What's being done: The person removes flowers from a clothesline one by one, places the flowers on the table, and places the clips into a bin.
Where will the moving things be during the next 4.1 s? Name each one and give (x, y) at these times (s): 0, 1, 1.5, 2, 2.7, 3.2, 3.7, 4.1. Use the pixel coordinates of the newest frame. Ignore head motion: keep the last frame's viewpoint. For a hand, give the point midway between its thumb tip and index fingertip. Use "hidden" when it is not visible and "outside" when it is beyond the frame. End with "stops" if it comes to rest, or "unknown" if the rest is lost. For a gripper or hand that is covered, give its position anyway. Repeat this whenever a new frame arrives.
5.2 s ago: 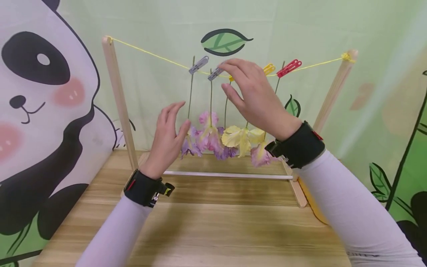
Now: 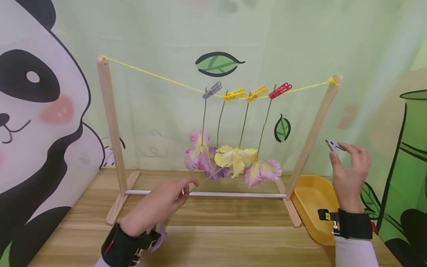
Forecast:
purple flower with stem: (160, 234) (143, 223) stops
gray clothespin: (334, 145) (314, 177) (308, 194) (310, 206) (310, 206) hidden hidden hidden
left hand: (193, 186) (194, 219) (194, 223) (199, 217) (201, 176) (200, 167) (196, 145) (200, 129)
right hand: (323, 147) (304, 175) (301, 191) (303, 189) (276, 173) (264, 160) (251, 128) (223, 96)

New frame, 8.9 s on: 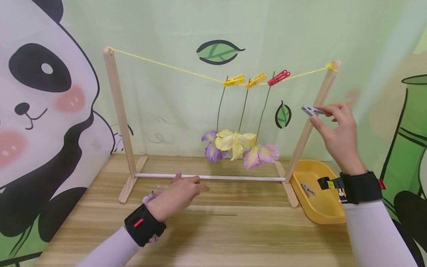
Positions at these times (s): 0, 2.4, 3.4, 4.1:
pink flower with stem: (163, 190) (169, 204) stops
gray clothespin: (312, 111) (314, 189) (314, 189) hidden
left hand: (203, 185) (207, 183) (209, 128) (214, 107)
right hand: (303, 115) (303, 175) (257, 120) (235, 88)

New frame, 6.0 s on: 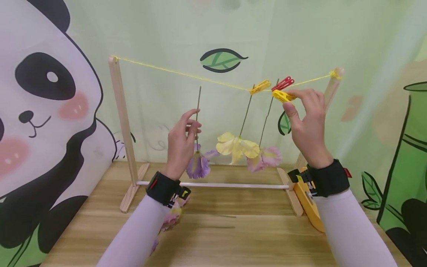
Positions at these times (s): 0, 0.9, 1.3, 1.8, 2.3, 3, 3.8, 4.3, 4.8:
purple flower with stem: (198, 160) (201, 170) (201, 171) (191, 178) (187, 186) (152, 181) (156, 195) stops
yellow clothespin: (283, 96) (301, 122) (302, 133) (304, 140) (326, 140) (344, 152) (322, 183) (320, 188) (317, 196)
left hand: (198, 117) (194, 131) (192, 137) (190, 141) (199, 153) (200, 175) (199, 195) (196, 195) (203, 187)
right hand: (277, 101) (292, 124) (293, 135) (295, 141) (314, 141) (332, 152) (314, 181) unknown

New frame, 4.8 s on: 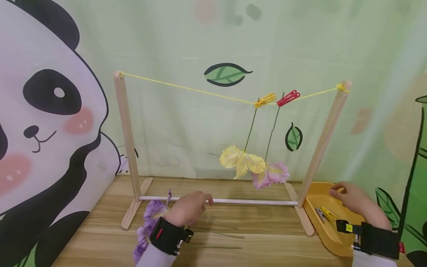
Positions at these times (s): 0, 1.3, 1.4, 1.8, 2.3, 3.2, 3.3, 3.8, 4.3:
left hand: (207, 201) (217, 167) (217, 167) (219, 162) (226, 150) (234, 134) (235, 133) (242, 126) (248, 121)

